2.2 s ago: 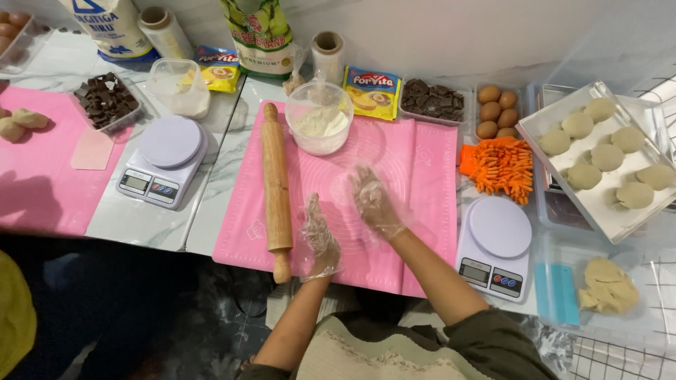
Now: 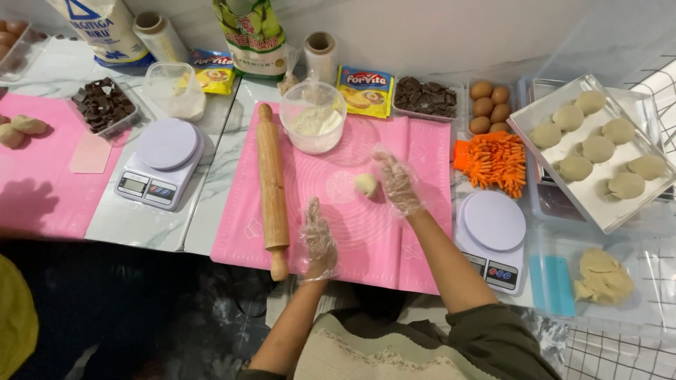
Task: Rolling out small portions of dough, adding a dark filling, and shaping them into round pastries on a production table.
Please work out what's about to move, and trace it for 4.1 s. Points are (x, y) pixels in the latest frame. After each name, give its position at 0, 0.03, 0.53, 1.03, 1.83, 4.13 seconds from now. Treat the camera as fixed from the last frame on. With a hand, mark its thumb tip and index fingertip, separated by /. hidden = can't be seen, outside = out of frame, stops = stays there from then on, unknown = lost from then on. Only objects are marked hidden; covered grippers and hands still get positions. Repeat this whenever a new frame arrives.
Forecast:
small pale dough ball: (365, 185) (365, 185) (361, 192) (351, 193) (359, 190) hidden
left hand: (304, 208)/(313, 193) (304, 209)/(313, 193) (303, 222)/(311, 197) (319, 211)/(312, 197) (344, 192)/(346, 173) (329, 186)/(330, 172)
right hand: (380, 163)/(372, 155) (384, 163)/(376, 156) (360, 207)/(356, 182) (350, 193)/(356, 184) (366, 193)/(365, 178) (352, 185)/(354, 166)

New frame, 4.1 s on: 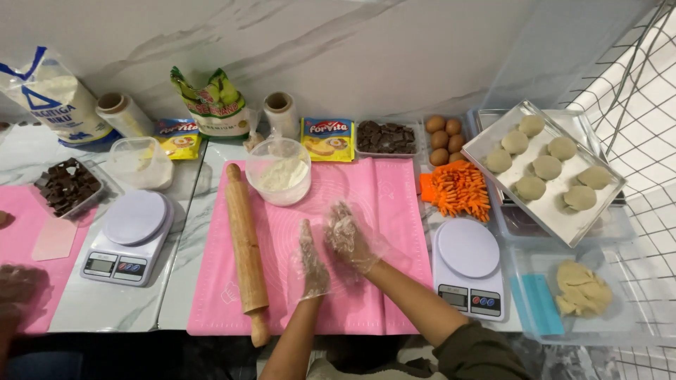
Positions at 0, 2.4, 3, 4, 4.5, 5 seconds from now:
left hand: (303, 238)/(303, 223) (319, 257)/(301, 251) (312, 255)/(300, 254) (320, 236)/(320, 225) (281, 263)/(290, 235) (297, 242)/(292, 242)
right hand: (326, 233)/(325, 214) (314, 265)/(322, 254) (316, 230)/(339, 220) (329, 242)/(329, 225) (331, 252)/(325, 222) (320, 260)/(324, 237)

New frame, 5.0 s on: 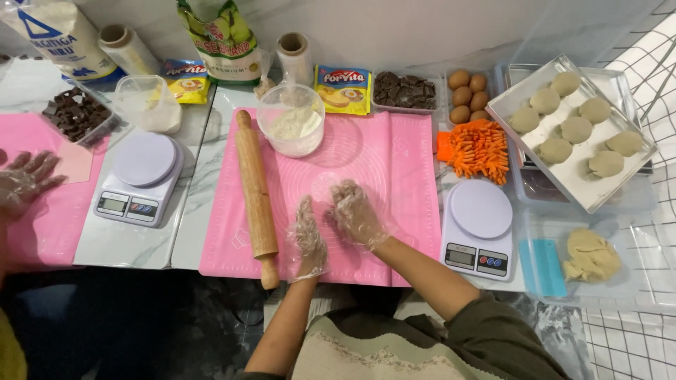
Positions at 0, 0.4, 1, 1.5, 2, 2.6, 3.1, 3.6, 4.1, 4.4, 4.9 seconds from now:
small pale dough ball: (338, 189) (335, 187) (332, 184) (337, 187) (338, 193) (336, 187) (338, 193) (334, 198) stops
left hand: (305, 193)/(300, 192) (308, 209)/(308, 197) (311, 215)/(298, 195) (304, 194)/(301, 188) (336, 191)/(331, 182) (330, 188)/(327, 176) (325, 198)/(325, 186) (334, 205)/(332, 190) (334, 201)/(331, 195) (331, 204)/(330, 198) (329, 203)/(328, 200)
right hand: (327, 213)/(332, 191) (342, 194)/(345, 190) (343, 189)/(335, 179) (336, 196)/(330, 180) (335, 216)/(334, 194) (340, 184)/(338, 177) (353, 192)/(351, 184) (335, 208)/(335, 201) stops

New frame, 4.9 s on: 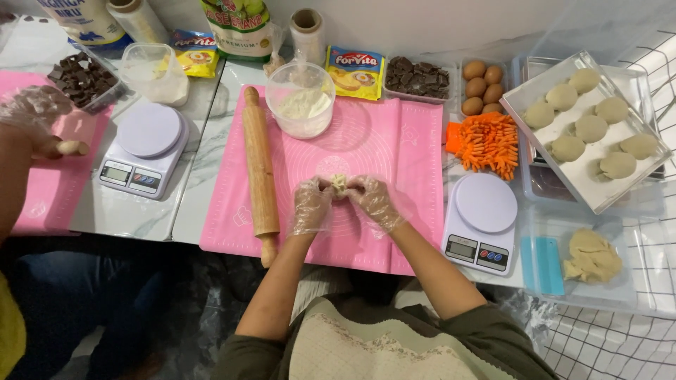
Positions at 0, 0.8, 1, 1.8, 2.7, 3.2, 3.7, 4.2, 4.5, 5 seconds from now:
left hand: (335, 188)/(334, 185) (339, 203)/(337, 202) (337, 201)/(337, 198) (342, 194)/(337, 191) (336, 191)/(336, 184) (339, 189)/(335, 184) (339, 192)/(339, 187) (336, 195)/(336, 185) (338, 194)/(339, 190) (340, 189)/(339, 186)

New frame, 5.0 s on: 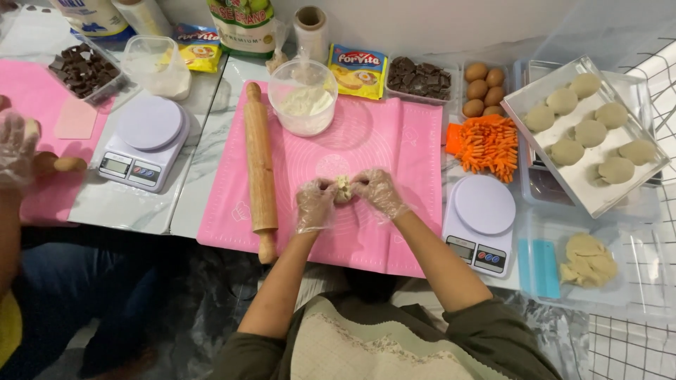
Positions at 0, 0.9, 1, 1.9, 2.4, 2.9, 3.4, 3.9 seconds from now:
small pale dough ball: (342, 189) (348, 165) (355, 158) (355, 158) (351, 156) (341, 176) (346, 176) (338, 182)
left hand: (338, 188)/(337, 185) (307, 197)/(305, 180) (307, 194)/(300, 169) (325, 166)/(323, 143) (328, 170)/(341, 158) (334, 158)/(340, 161) (334, 152)/(347, 159) (330, 167)/(340, 171)
right hand: (348, 188)/(348, 183) (354, 156)/(352, 151) (367, 140)/(362, 131) (374, 145)/(373, 131) (337, 173)/(342, 148) (356, 176)/(359, 166) (342, 189)/(352, 169) (346, 181)/(346, 167)

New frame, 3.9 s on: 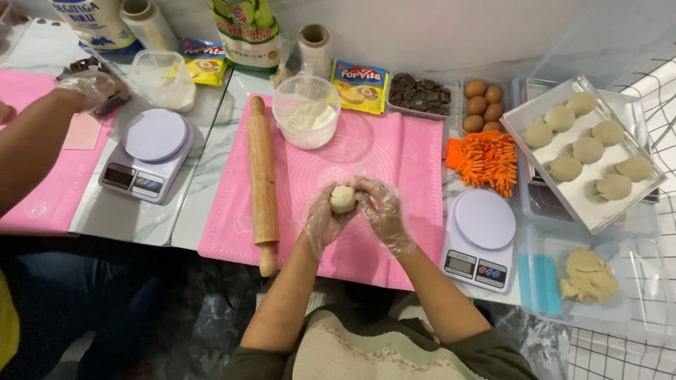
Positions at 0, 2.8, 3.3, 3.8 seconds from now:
small pale dough ball: (342, 198) (354, 192) (352, 196) (350, 200)
left hand: (334, 182)/(344, 187) (346, 183)/(354, 179) (340, 187)/(343, 170) (311, 192)/(313, 170)
right hand: (350, 198)/(351, 184) (338, 207)/(336, 198) (347, 199)/(343, 185) (376, 177)/(374, 164)

